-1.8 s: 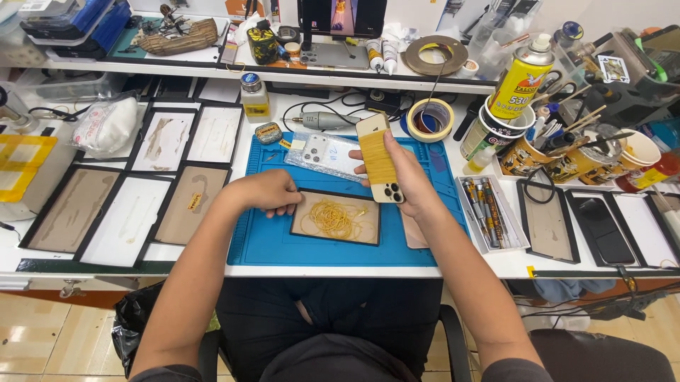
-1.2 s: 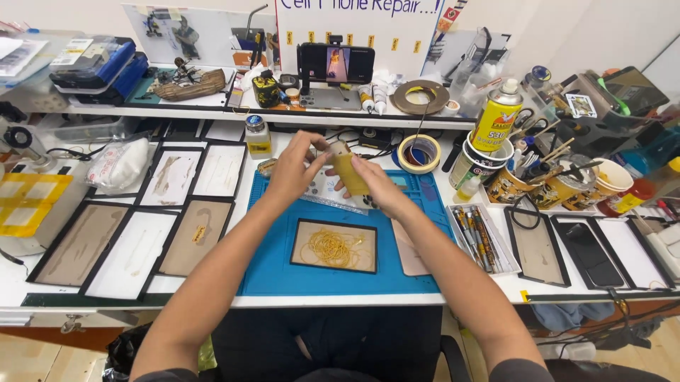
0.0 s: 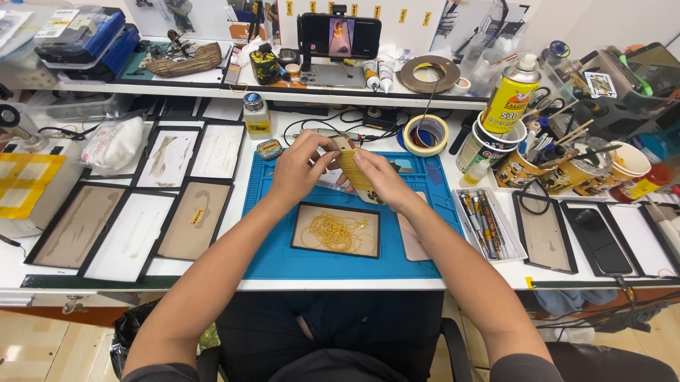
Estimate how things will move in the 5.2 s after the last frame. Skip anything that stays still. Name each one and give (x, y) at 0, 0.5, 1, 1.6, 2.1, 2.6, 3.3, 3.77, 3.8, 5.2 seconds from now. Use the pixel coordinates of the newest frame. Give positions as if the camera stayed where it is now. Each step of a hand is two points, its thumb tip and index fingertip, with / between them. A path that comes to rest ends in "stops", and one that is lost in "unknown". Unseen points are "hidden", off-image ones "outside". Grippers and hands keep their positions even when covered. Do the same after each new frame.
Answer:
gold phone wrapped in yellow rubber bands: (356, 171) (356, 170) (355, 170) (355, 170) (355, 171) (357, 169) (356, 170) (355, 176) (354, 175) (371, 153)
left hand: (334, 151)/(333, 148) (334, 150)/(332, 144) (335, 150)/(334, 149) (332, 150)/(331, 146) (335, 152)/(333, 150) (335, 153)/(335, 152) (342, 157)/(343, 157) (330, 143)/(333, 148) (329, 143)/(333, 148) (351, 217)/(350, 221)
right hand: (352, 156)/(334, 148) (355, 156)/(336, 148) (354, 157)/(337, 150) (353, 156)/(334, 149) (354, 150)/(333, 149) (356, 152)/(338, 147) (346, 156)/(335, 150) (345, 157)/(334, 160) (345, 157)/(334, 160) (375, 132)/(364, 132)

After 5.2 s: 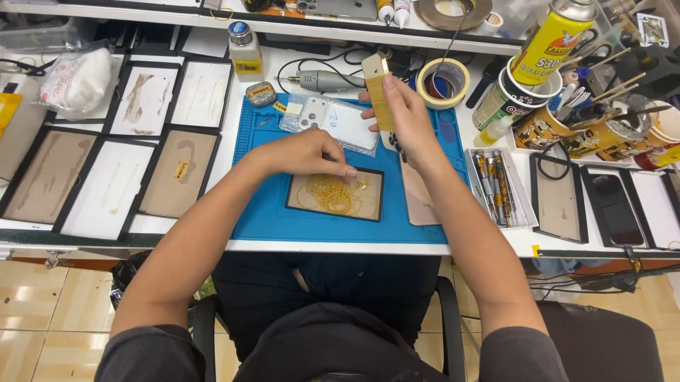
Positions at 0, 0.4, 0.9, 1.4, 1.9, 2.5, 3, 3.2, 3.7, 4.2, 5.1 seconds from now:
left hand: (354, 177)/(353, 181) (354, 175)/(350, 166) (351, 162)/(349, 152) (360, 184)/(361, 177) (366, 174)/(371, 171) stops

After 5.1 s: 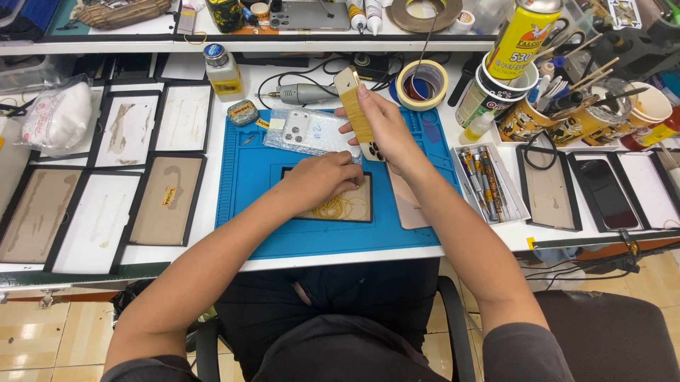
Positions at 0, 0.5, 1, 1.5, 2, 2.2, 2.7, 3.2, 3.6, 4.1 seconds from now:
gold phone wrapped in yellow rubber bands: (358, 115) (359, 115) (358, 114) (359, 114) (355, 106) (333, 119) (335, 121) (341, 120) (332, 136) (326, 140)
small yellow scrap: hidden hidden (350, 173) (331, 153) hidden hidden hidden hidden hidden hidden
left hand: (354, 188)/(357, 182) (353, 190)/(351, 181) (344, 175)/(351, 167) (324, 155)/(337, 144) outside (76, 315)/(73, 318) outside (311, 108)/(307, 103) (307, 116)/(298, 107) (304, 116)/(306, 111)
right hand: (361, 86)/(345, 93) (362, 85)/(346, 92) (363, 85)/(345, 91) (364, 83)/(347, 90) (352, 83)/(342, 81) (329, 97)/(318, 99) (346, 90)/(311, 100) (353, 84)/(318, 102) (336, 107)/(307, 117) (328, 114)/(300, 126)

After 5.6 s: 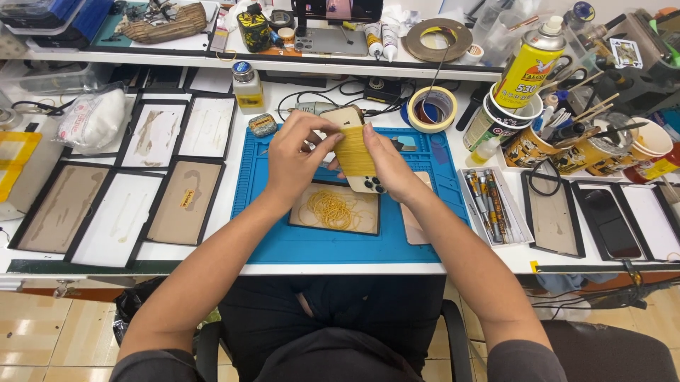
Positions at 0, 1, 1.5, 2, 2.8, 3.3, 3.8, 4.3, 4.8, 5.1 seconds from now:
gold phone wrapped in yellow rubber bands: (354, 150) (353, 151) (356, 151) (345, 150) (366, 139) (352, 154) stops
left hand: (338, 130)/(336, 124) (335, 131)/(333, 131) (340, 137)/(336, 133) (329, 126)/(332, 132) (349, 205)/(349, 203) (339, 143)/(335, 129) (334, 136)/(333, 133) stops
right hand: (361, 126)/(329, 135) (357, 129)/(331, 134) (353, 130)/(332, 127) (343, 139)/(327, 133) (375, 110)/(350, 122) (347, 128)/(328, 134) (352, 130)/(330, 137) (355, 126)/(329, 139) (352, 127)/(329, 136) (359, 127)/(333, 135)

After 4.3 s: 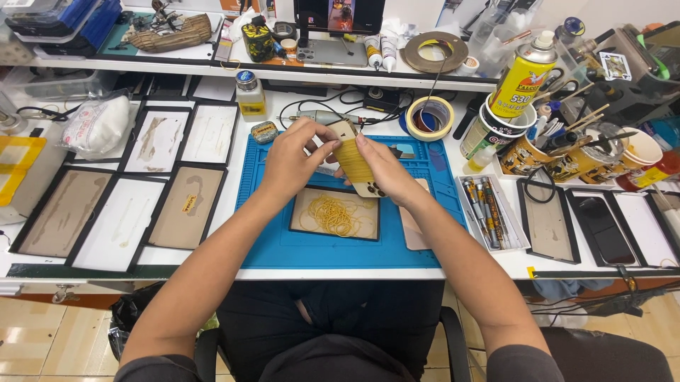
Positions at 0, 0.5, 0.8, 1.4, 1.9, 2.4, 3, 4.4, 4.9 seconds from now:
gold phone wrapped in yellow rubber bands: (354, 159) (353, 160) (355, 158) (354, 162) (353, 158) (366, 146) (366, 145) (342, 155) (340, 154)
left hand: (334, 142)/(332, 137) (334, 142)/(331, 140) (336, 140)/(335, 140) (343, 144)/(343, 144) (301, 105)/(301, 108) (344, 211)/(345, 205) (343, 222)/(341, 204) (327, 129)/(330, 128) (327, 125)/(327, 128)
right hand: (358, 133)/(332, 145) (355, 134)/(332, 143) (361, 134)/(336, 142) (343, 145)/(329, 142) (355, 139)/(336, 142) (376, 116)/(351, 129) (375, 115)/(350, 129) (367, 22)/outside (367, 20)/outside

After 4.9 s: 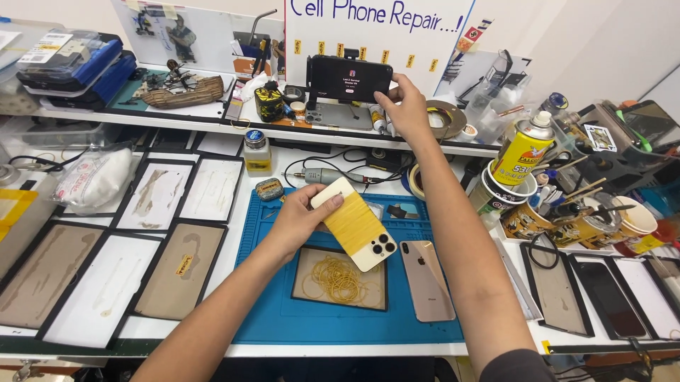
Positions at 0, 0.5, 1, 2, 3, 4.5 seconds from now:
gold phone wrapped in yellow rubber bands: (354, 224) (349, 221) (355, 221) (369, 224) (368, 226) (384, 209)
left hand: (343, 196)/(340, 197) (337, 192)/(334, 194) (341, 191)/(339, 189) (352, 201)/(351, 198) (348, 202)/(347, 202) (363, 288)/(366, 284)
right hand: (378, 94)/(386, 75) (398, 80)/(402, 68) (371, 185)/(359, 189) (380, 209)/(347, 200) (380, 211)/(350, 205) (401, 194)/(364, 196)

